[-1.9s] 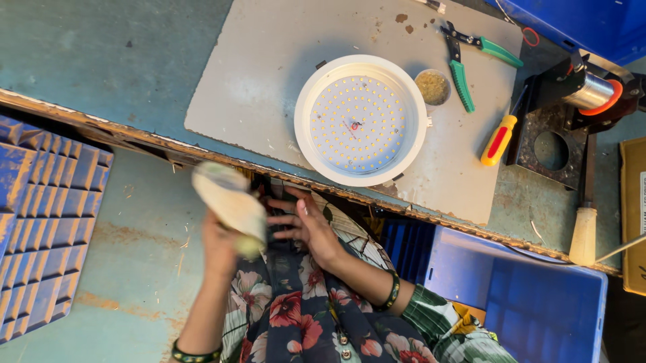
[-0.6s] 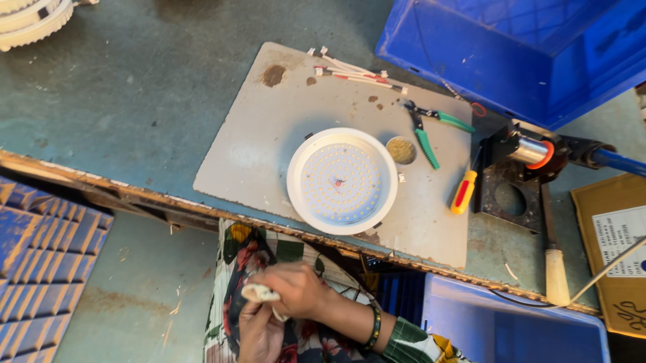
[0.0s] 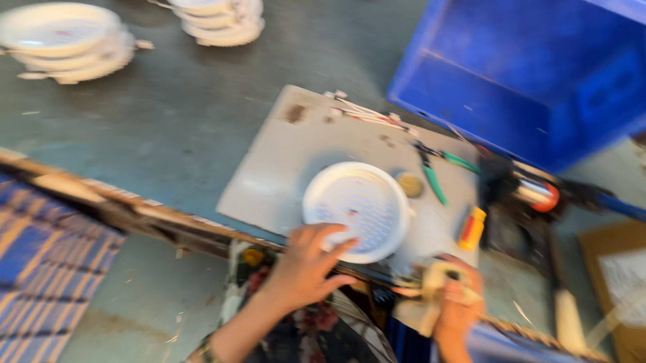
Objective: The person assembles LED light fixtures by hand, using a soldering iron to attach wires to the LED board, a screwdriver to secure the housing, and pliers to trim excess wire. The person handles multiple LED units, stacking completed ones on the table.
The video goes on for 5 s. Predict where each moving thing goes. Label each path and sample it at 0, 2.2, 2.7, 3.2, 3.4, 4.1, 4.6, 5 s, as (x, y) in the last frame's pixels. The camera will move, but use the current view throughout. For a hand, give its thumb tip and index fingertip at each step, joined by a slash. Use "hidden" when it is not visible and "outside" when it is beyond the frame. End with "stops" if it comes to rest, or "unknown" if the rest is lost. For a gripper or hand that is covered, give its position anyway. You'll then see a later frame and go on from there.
stained yellowish cloth: (432, 293) hidden hidden hidden (394, 255) (357, 164) (366, 170) (366, 170)
round white LED fixture: (356, 212) outside outside outside outside hidden hidden hidden
round white LED fixture: (207, 3) (207, 3) outside (211, 39) (216, 80) (215, 81) (206, 79) (195, 122)
stack of unwired white LED fixtures: (222, 25) (222, 25) (228, 20) (247, 56) (258, 97) (267, 99) (242, 80) (242, 80)
left hand: (347, 285)/(352, 243) outside (231, 30)/(255, 15) (231, 102)/(245, 89) (227, 145)/(238, 128) (253, 125)/(237, 94) (218, 93)/(212, 77) (165, 138)/(154, 123)

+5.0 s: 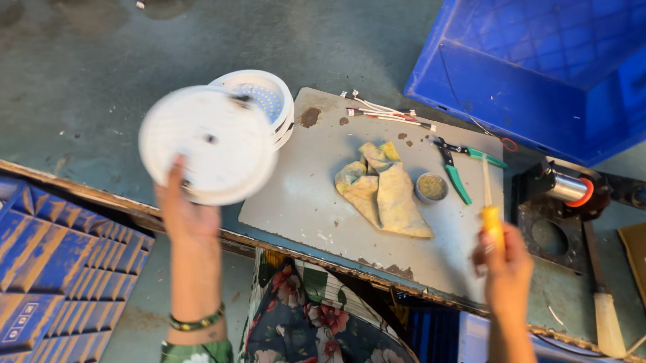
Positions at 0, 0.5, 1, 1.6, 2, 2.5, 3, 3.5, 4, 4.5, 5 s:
round white LED fixture: (208, 144) (310, 196) (318, 205) (324, 231) (315, 228) (306, 216) (276, 202) (275, 205) (283, 210) (284, 209) (283, 215)
yellow and red screwdriver: (493, 227) (381, 258) (388, 269) (384, 298) (376, 267) (377, 273) (467, 234) (476, 239) (488, 245) (503, 253) (503, 253)
short white wire with connector: (399, 120) (399, 120) (399, 120) (399, 120) (399, 120) (399, 120) (399, 120) (399, 120) (396, 117) (357, 151) (449, 145)
left hand: (180, 161)/(170, 144) (297, 216)/(286, 201) (315, 231)/(312, 204) (315, 270)/(314, 253) (310, 268)/(307, 250) (299, 253)/(294, 236) (275, 234)/(263, 207) (275, 238)/(263, 212) (283, 241)/(270, 216) (285, 241)/(272, 218) (286, 247)/(270, 220)
right hand: (478, 236)/(477, 223) (375, 266)/(381, 246) (381, 275)/(384, 256) (384, 294)/(381, 287) (384, 284)/(386, 263) (381, 258)/(371, 269) (466, 250)/(473, 226) (461, 191)/(462, 171) (417, 135)/(418, 128) (356, 152)/(356, 147) (444, 151)/(437, 144)

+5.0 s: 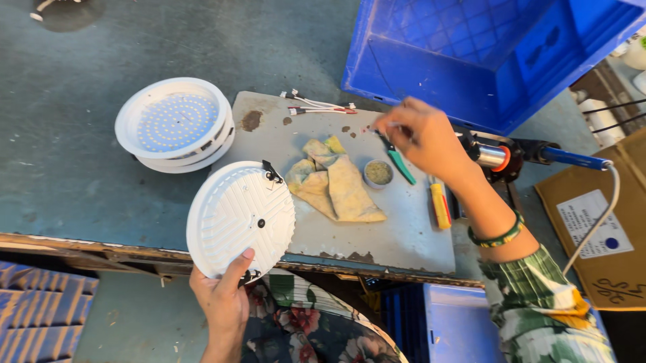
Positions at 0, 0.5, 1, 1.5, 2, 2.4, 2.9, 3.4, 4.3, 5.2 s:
round white LED fixture: (241, 222) (251, 223) (252, 223) (253, 223) (274, 236) (289, 249) (298, 261) (302, 269) (303, 270) (301, 278)
short white wire with connector: (389, 128) (437, 137) (437, 138) (445, 139) (326, 286) (334, 281) (347, 293) (351, 298) (354, 301) hidden
left hand: (248, 253)/(227, 229) (260, 256)/(241, 234) (260, 258)/(243, 236) (262, 256)/(245, 234) (277, 273)/(264, 253) (291, 292)/(280, 271) (296, 301)/(286, 279) (297, 308)/(290, 285) (298, 309)/(291, 287) (296, 323)/(294, 305)
right hand: (386, 135)/(378, 129) (395, 164)/(391, 165) (393, 164)/(390, 165) (398, 154)/(396, 150) (320, 261)/(315, 264) (323, 267)/(319, 270) (326, 272)/(322, 276) (327, 275)/(323, 280) (328, 277)/(322, 280) (322, 287)/(323, 285)

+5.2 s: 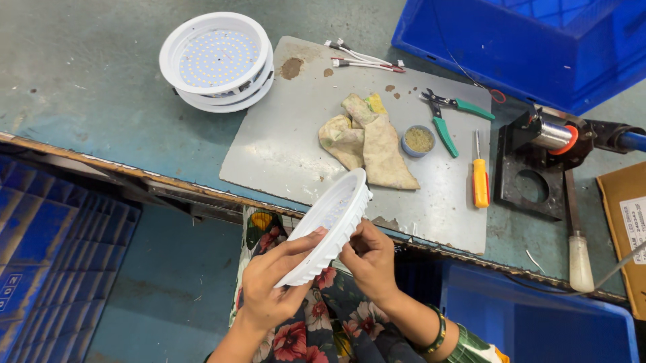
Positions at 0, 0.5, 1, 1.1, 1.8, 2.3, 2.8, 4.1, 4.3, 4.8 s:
round white LED fixture: (324, 228) (319, 230) (308, 238) (310, 240) (304, 251) (329, 255) (336, 254) (343, 257) stops
left hand: (314, 269)/(314, 251) (312, 268)/(307, 253) (303, 276)/(296, 263) (302, 279)/(296, 266) (296, 291)/(293, 276) (318, 288)/(323, 284) (321, 294)/(325, 287) (329, 297)/(334, 289) (330, 299)/(336, 291) (331, 299)/(340, 286)
right hand: (342, 244)/(343, 242) (336, 243)/(337, 242) (325, 256)/(322, 246) (325, 257)/(320, 242) (324, 262)/(313, 244) (338, 261)/(328, 242) (340, 262)/(328, 244) (355, 257)/(341, 238) (356, 261)/(341, 241) (356, 274)/(342, 252)

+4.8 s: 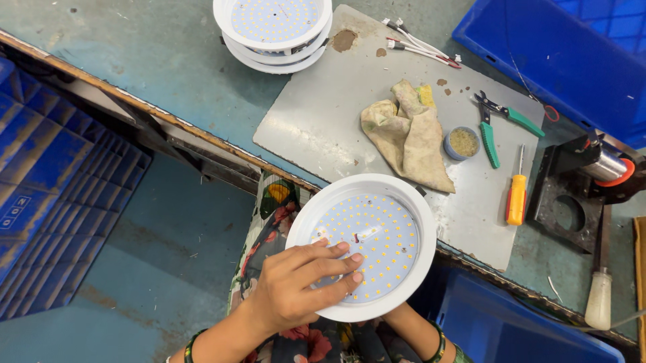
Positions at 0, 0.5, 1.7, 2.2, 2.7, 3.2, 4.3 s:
round white LED fixture: (360, 247) (363, 245) (360, 220) (352, 186) (363, 171) (359, 174) (370, 166)
short white wire with connector: (356, 238) (360, 235) (348, 218) (343, 181) (361, 163) (343, 171) hidden
left hand: (346, 285)/(359, 275) (354, 288)/(362, 272) (342, 257)/(351, 242) (339, 216)/(355, 208) (358, 173)/(350, 155) (350, 177)/(345, 167) (365, 173)/(368, 166)
right hand: (363, 264)/(350, 239) (389, 248)/(371, 228) (370, 244)/(361, 235) (361, 229)/(351, 218) (625, 242)/(637, 244) outside outside

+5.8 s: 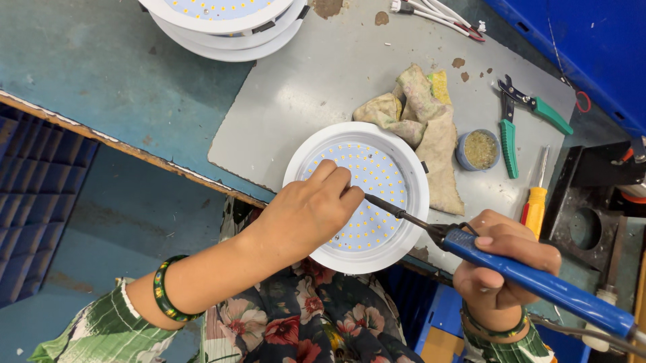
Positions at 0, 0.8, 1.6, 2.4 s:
blue-handled soldering iron: (515, 273) (502, 273) (496, 276) (629, 302)
left hand: (340, 207)/(343, 201) (341, 208)/(348, 200) (343, 207)/(347, 199) (350, 175)/(352, 147)
right hand: (486, 284)/(507, 238) (477, 279)/(498, 237) (473, 283)/(503, 242) (631, 301)/(617, 269)

